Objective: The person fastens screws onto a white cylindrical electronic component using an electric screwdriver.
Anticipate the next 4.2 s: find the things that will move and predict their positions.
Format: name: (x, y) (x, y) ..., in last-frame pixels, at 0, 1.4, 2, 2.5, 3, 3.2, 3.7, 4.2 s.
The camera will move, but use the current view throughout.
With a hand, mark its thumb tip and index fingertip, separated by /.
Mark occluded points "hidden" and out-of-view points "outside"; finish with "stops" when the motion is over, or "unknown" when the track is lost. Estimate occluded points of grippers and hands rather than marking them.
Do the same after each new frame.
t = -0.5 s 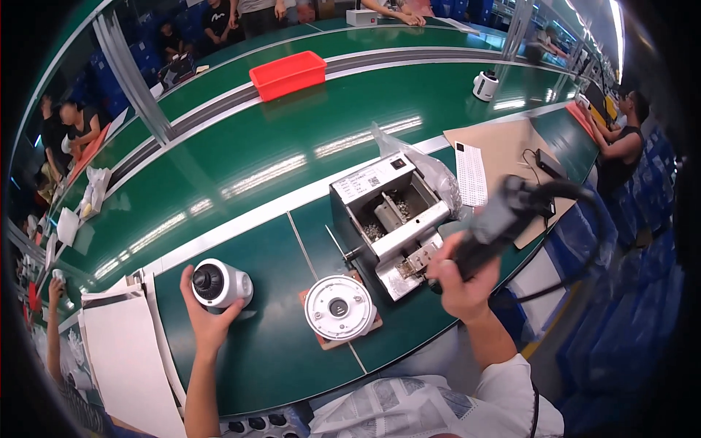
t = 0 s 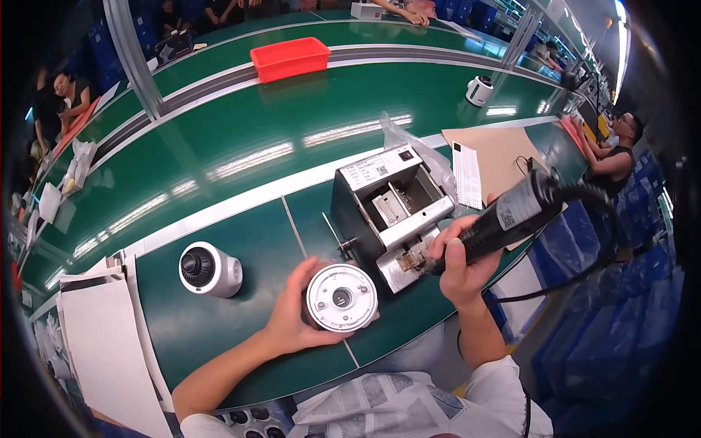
black electric screwdriver: (498, 224) (423, 198) (503, 222) (476, 267) (446, 269) (462, 289) (453, 294) (568, 238)
white cylindrical dome camera: (340, 298) (354, 299) (343, 300) (348, 298) (355, 297) (357, 298) (353, 296) (249, 139)
left hand: (343, 333)/(316, 259) (355, 331)/(338, 262) (346, 335)/(327, 269) (352, 328)/(332, 262) (356, 329)/(335, 262) (357, 329)/(334, 262) (352, 328)/(340, 261) (246, 176)/(245, 123)
right hand: (452, 238)/(479, 203) (328, 245)/(420, 138) (452, 234)/(492, 199) (433, 314)/(501, 177) (403, 315)/(475, 182) (415, 345)/(478, 208) (377, 336)/(434, 228) (571, 247)/(576, 207)

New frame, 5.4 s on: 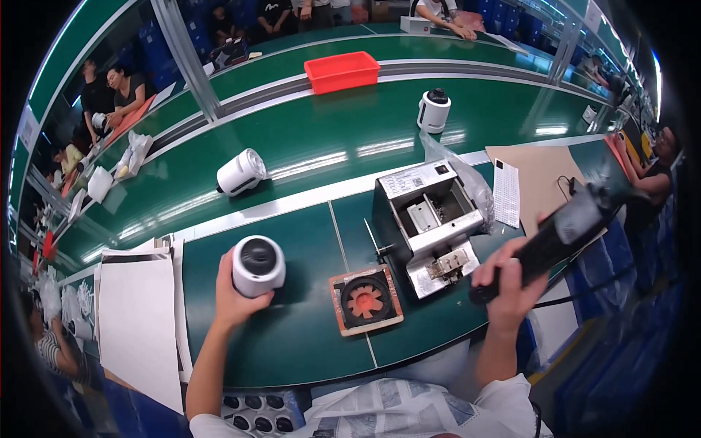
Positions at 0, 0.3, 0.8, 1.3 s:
black electric screwdriver: (545, 243) (549, 240) (488, 184) (450, 177)
white cylindrical dome camera: (257, 267) (339, 300) (372, 294) (378, 296)
left hand: (271, 293)/(244, 249) (348, 332)/(341, 260) (385, 325)/(376, 259) (386, 328)/(380, 261)
right hand: (504, 257)/(533, 215) (524, 253)/(548, 203) (420, 209)/(473, 137) (393, 203)/(444, 132)

